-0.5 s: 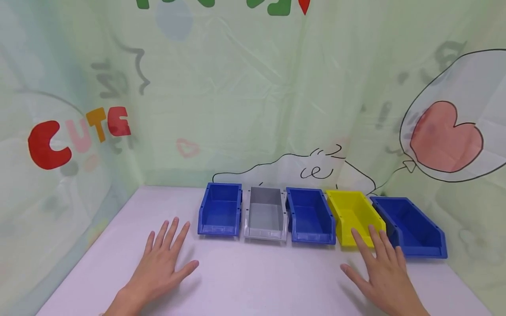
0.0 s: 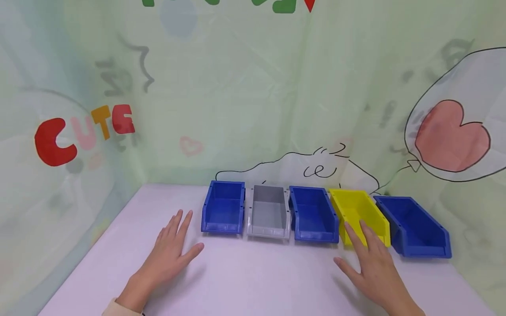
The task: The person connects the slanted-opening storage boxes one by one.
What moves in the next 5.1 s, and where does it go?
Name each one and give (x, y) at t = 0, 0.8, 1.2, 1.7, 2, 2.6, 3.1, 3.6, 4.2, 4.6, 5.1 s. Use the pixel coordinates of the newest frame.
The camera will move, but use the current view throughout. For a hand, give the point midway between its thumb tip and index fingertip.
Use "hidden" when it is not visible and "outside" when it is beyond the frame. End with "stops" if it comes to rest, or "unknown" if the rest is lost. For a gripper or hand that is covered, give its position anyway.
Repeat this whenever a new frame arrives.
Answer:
left hand: (210, 227) (217, 214) (217, 207) (229, 212) (229, 216) (227, 228) stops
right hand: (350, 240) (333, 233) (326, 229) (310, 222) (301, 220) (280, 224) (280, 225) (281, 228) (281, 231) (281, 231) (281, 226)

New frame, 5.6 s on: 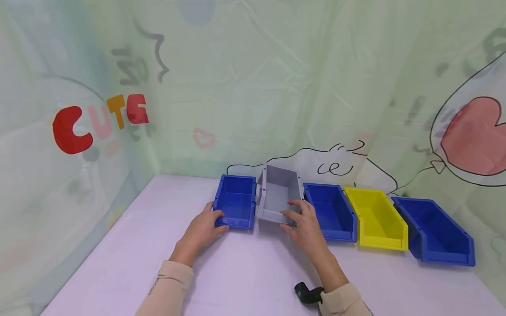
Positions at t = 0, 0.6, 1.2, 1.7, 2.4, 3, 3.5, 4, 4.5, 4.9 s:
right hand: (293, 220) (292, 220) (291, 217) (291, 218) (289, 215) (288, 215) (276, 209) (270, 206) (271, 208) (271, 213)

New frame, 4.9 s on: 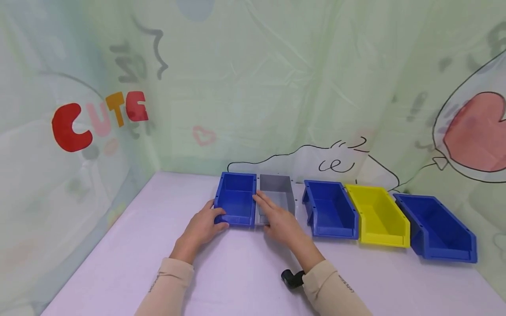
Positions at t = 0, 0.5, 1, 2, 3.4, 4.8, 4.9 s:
blue storage bin: (331, 210) (331, 210) (331, 210) (331, 210) (330, 209) (328, 194) (326, 194)
right hand: (272, 211) (269, 213) (270, 206) (308, 201) (322, 219) (321, 203) (320, 203)

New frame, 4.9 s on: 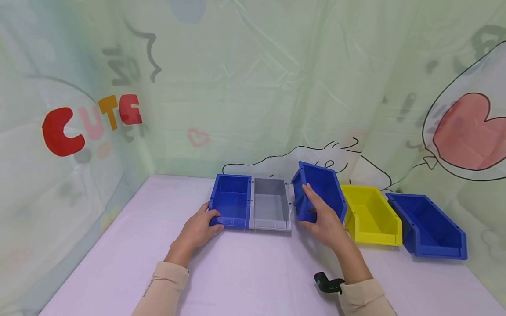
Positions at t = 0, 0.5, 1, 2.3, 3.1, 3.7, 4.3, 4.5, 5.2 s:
blue storage bin: (320, 194) (317, 196) (316, 196) (315, 195) (313, 198) (313, 201) stops
right hand: (314, 203) (310, 204) (311, 205) (307, 204) (306, 207) (306, 210) stops

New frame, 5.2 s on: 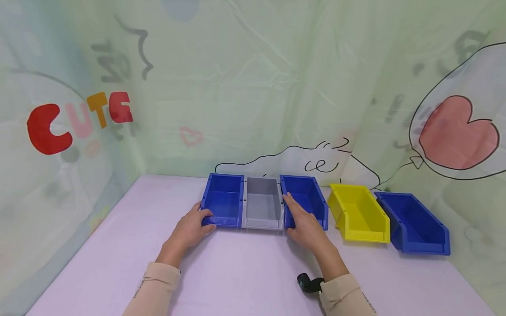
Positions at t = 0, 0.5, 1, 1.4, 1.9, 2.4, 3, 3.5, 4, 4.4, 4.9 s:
right hand: (297, 211) (297, 212) (297, 212) (297, 214) (297, 214) (296, 215) (294, 213) (297, 207) (303, 201) (311, 198) (330, 193)

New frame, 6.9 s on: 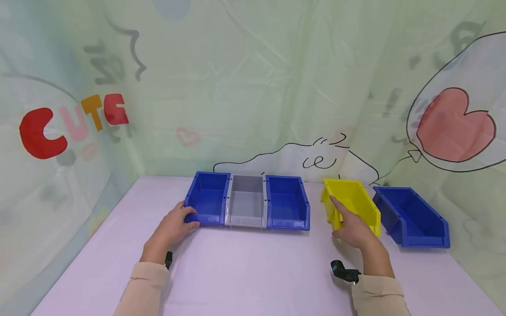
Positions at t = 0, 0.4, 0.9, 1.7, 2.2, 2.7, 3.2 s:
yellow storage bin: (352, 208) (352, 206) (349, 201) (335, 190) (334, 193) stops
right hand: (343, 215) (343, 213) (339, 206) (327, 199) stops

